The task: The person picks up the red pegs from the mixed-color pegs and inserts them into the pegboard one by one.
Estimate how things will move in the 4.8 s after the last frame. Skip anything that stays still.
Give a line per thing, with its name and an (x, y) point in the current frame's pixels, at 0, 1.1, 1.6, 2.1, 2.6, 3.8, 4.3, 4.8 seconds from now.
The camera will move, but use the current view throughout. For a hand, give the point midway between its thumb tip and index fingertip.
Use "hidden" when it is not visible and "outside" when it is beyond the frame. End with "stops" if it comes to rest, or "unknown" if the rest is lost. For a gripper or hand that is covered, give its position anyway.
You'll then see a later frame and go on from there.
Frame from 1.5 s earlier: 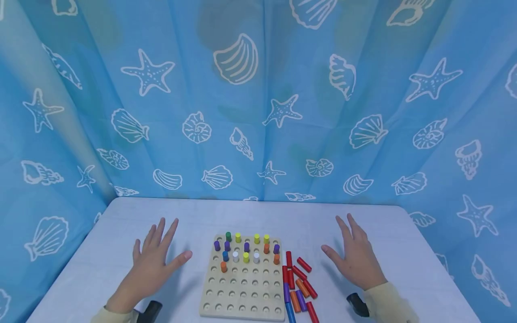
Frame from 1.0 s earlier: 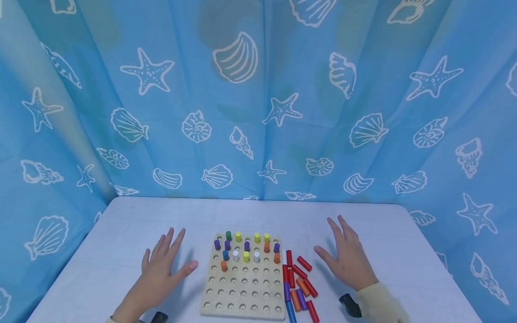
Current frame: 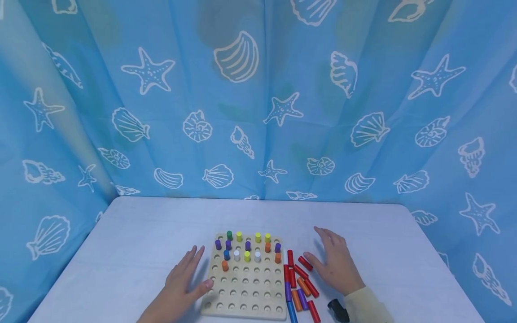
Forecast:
red peg: (305, 263) (305, 263) (304, 261) (304, 258) (300, 255) (282, 256) (271, 260) (261, 262)
left hand: (216, 257) (224, 271) (225, 277) stops
right hand: (312, 238) (304, 254) (302, 258) (302, 255) (299, 251) (282, 253) (272, 256) (261, 259)

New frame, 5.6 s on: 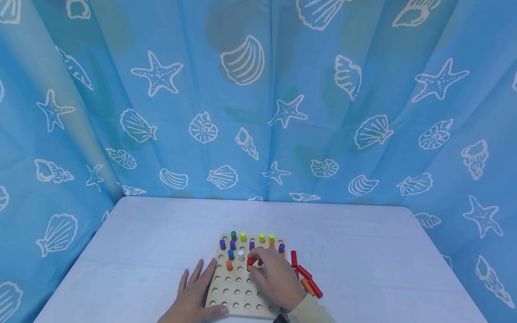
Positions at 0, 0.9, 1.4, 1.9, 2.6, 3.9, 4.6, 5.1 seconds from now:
red peg: (250, 262) (235, 267) (228, 270) (223, 271) (219, 275) stops
right hand: (252, 258) (238, 261) (232, 264) (228, 267) (224, 269) (221, 269) (228, 262) (244, 256)

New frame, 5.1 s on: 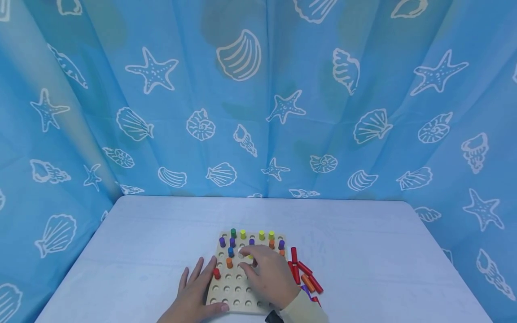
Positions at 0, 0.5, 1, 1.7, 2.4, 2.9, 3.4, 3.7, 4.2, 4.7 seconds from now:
right hand: (244, 254) (257, 248) (269, 240) (283, 234) (293, 233) (295, 241) (296, 244) stops

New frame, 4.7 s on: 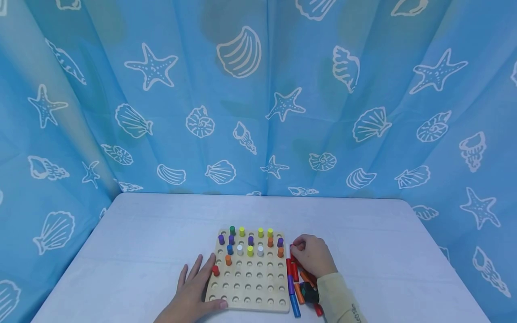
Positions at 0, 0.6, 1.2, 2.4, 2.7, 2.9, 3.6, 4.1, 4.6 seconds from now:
red peg: (292, 251) (293, 252) (294, 245) (281, 242) (274, 245) (271, 247) (258, 253) (247, 258) (239, 263)
right hand: (295, 243) (294, 245) (295, 241) (282, 238) (276, 241) (272, 244) (259, 250) (250, 255) (242, 257)

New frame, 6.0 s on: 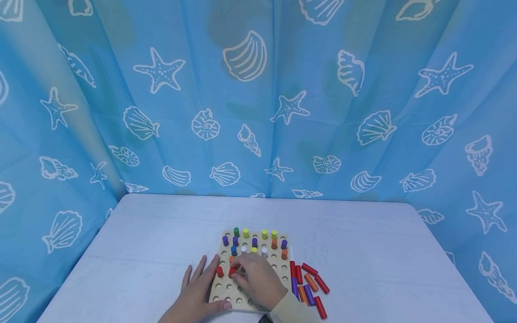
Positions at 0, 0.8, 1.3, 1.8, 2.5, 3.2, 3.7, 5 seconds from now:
right hand: (235, 268) (234, 268) (235, 265) (242, 262) (260, 259) (276, 258) (287, 256) (305, 257)

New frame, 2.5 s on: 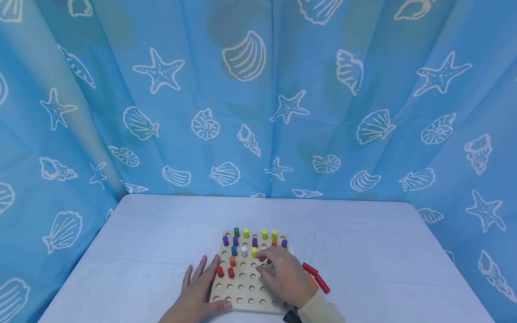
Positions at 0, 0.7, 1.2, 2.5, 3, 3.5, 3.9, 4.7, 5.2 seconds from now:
red peg: (310, 269) (310, 269) (310, 269) (310, 269) (307, 264) (307, 262) (304, 257) (292, 253) (282, 252)
right hand: (260, 259) (276, 257) (287, 255) (305, 257) (305, 260) (305, 260) (303, 255) (291, 250) (282, 249)

